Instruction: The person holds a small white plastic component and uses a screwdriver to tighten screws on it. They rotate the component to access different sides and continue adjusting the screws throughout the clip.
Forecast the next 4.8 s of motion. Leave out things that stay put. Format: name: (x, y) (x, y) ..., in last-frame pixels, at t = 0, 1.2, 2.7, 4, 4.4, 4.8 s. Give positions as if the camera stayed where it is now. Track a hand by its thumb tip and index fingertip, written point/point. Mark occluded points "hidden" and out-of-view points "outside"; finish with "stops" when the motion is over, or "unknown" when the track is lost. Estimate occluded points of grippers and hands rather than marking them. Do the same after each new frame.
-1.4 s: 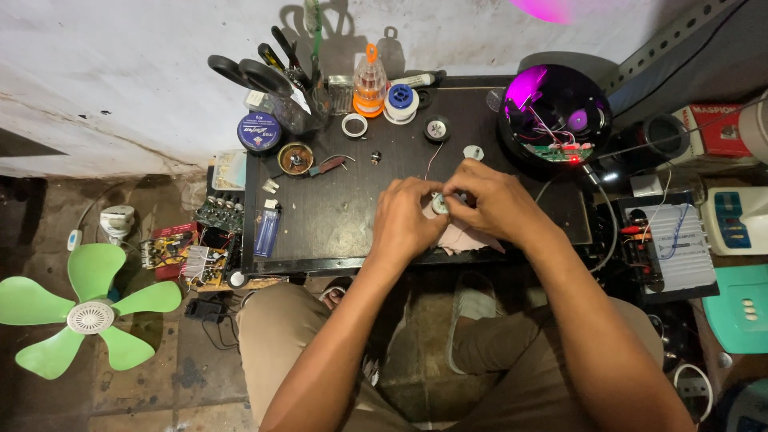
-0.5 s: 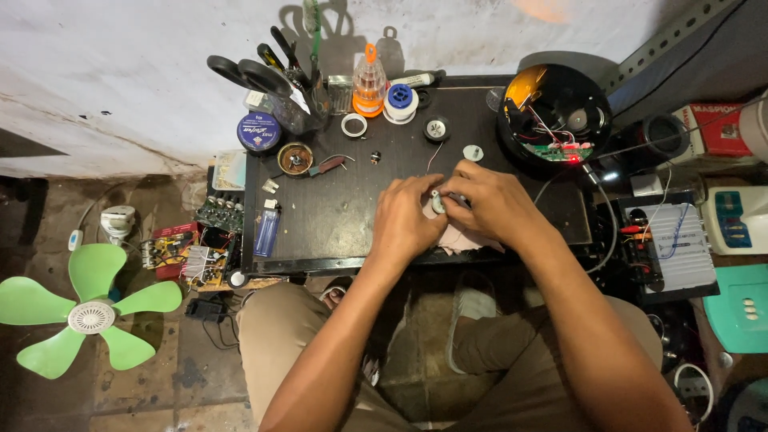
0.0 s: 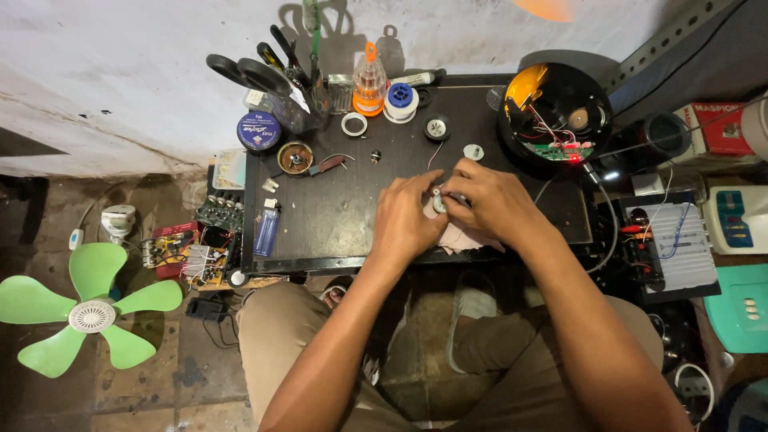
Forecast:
small white plastic gear motor: (438, 203) (439, 202) (455, 192) (477, 179) stops
left hand: (441, 214)/(437, 175) (440, 212)/(438, 172) (458, 209)/(449, 152) (482, 193)/(473, 136) (489, 195)/(484, 144) (487, 197)/(473, 139)
right hand: (443, 198)/(456, 199) (442, 199)/(455, 199) (465, 193)/(459, 173) (485, 174)/(485, 161) stops

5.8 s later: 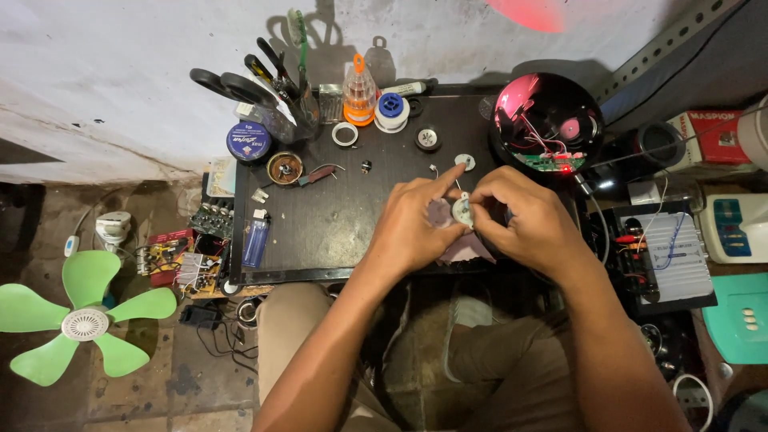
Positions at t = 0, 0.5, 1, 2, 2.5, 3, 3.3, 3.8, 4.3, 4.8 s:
right hand: (470, 203)/(475, 204) (480, 194)/(487, 198) (480, 195)/(484, 188) (468, 202)/(470, 192) stops

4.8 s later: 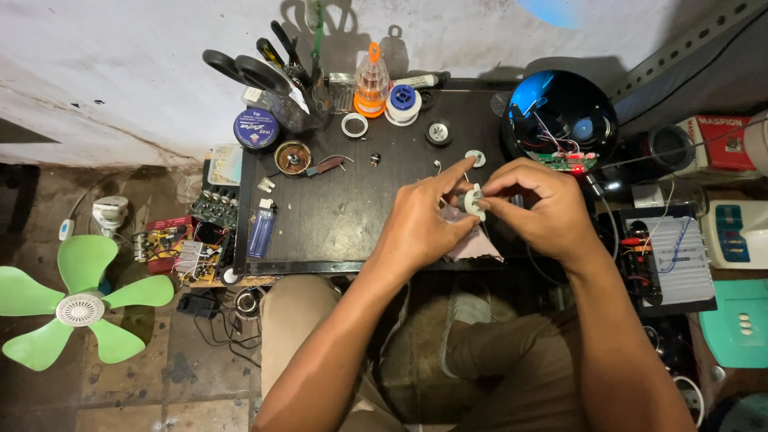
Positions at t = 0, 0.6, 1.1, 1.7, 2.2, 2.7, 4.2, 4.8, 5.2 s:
small white plastic gear motor: (473, 202) (473, 202) (466, 193) (461, 189) (448, 177) (449, 176) (463, 188) stops
small red-handled screwdriver: (489, 214) (489, 214) (489, 214) (489, 214) (477, 200) (470, 192) (482, 206) stops
left hand: (471, 222)/(471, 158) (471, 224)/(472, 159) (461, 213)/(459, 149) (457, 210)/(452, 144) (445, 197)/(435, 134) (445, 198)/(435, 133) (459, 207)/(456, 142) stops
right hand: (480, 199)/(485, 192) (480, 199)/(480, 195) (493, 183)/(496, 178) (486, 189)/(491, 181) (450, 222)/(454, 216) (473, 207)/(471, 201) (472, 189)/(480, 176) stops

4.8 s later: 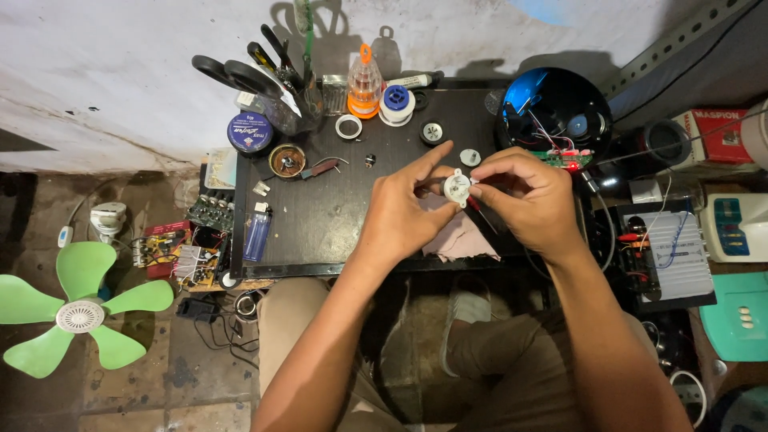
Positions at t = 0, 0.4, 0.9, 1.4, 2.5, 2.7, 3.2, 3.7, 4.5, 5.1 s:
small white plastic gear motor: (457, 187) (457, 188) (458, 188) (448, 181) (447, 181) (446, 180) (439, 175) (440, 176) (450, 188) (450, 188)
tiny white plastic gear: (473, 181) (470, 185) (473, 181) (484, 171) (482, 172) (481, 172) hidden hidden hidden hidden
left hand: (453, 208)/(449, 142) (453, 209)/(449, 142) (454, 208)/(450, 143) (447, 202)/(439, 138) (447, 203)/(439, 140) (446, 202)/(436, 140) (437, 195)/(424, 136) (438, 197)/(425, 137) (448, 207)/(441, 147) (447, 209)/(439, 148)
right hand: (466, 189)/(474, 174) (467, 188)/(472, 178) (467, 187)/(471, 170) (478, 175)/(481, 160) (482, 175)/(481, 160) (488, 166)/(479, 159) (454, 209)/(450, 202) (447, 219)/(447, 212) (455, 183)/(459, 175) (458, 179)/(457, 172)

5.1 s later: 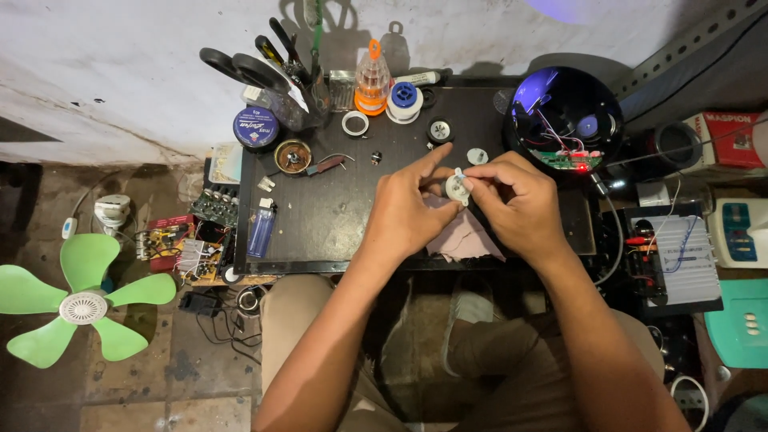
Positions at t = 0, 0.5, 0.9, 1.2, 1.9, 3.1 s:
small white plastic gear motor: (457, 187) (458, 187) (457, 187) (459, 192) (459, 192) (453, 170)
left hand: (454, 208)/(447, 146) (454, 208)/(447, 146) (454, 208)/(447, 146) (456, 212)/(454, 149) (455, 211)/(454, 150) (458, 191)/(439, 143)

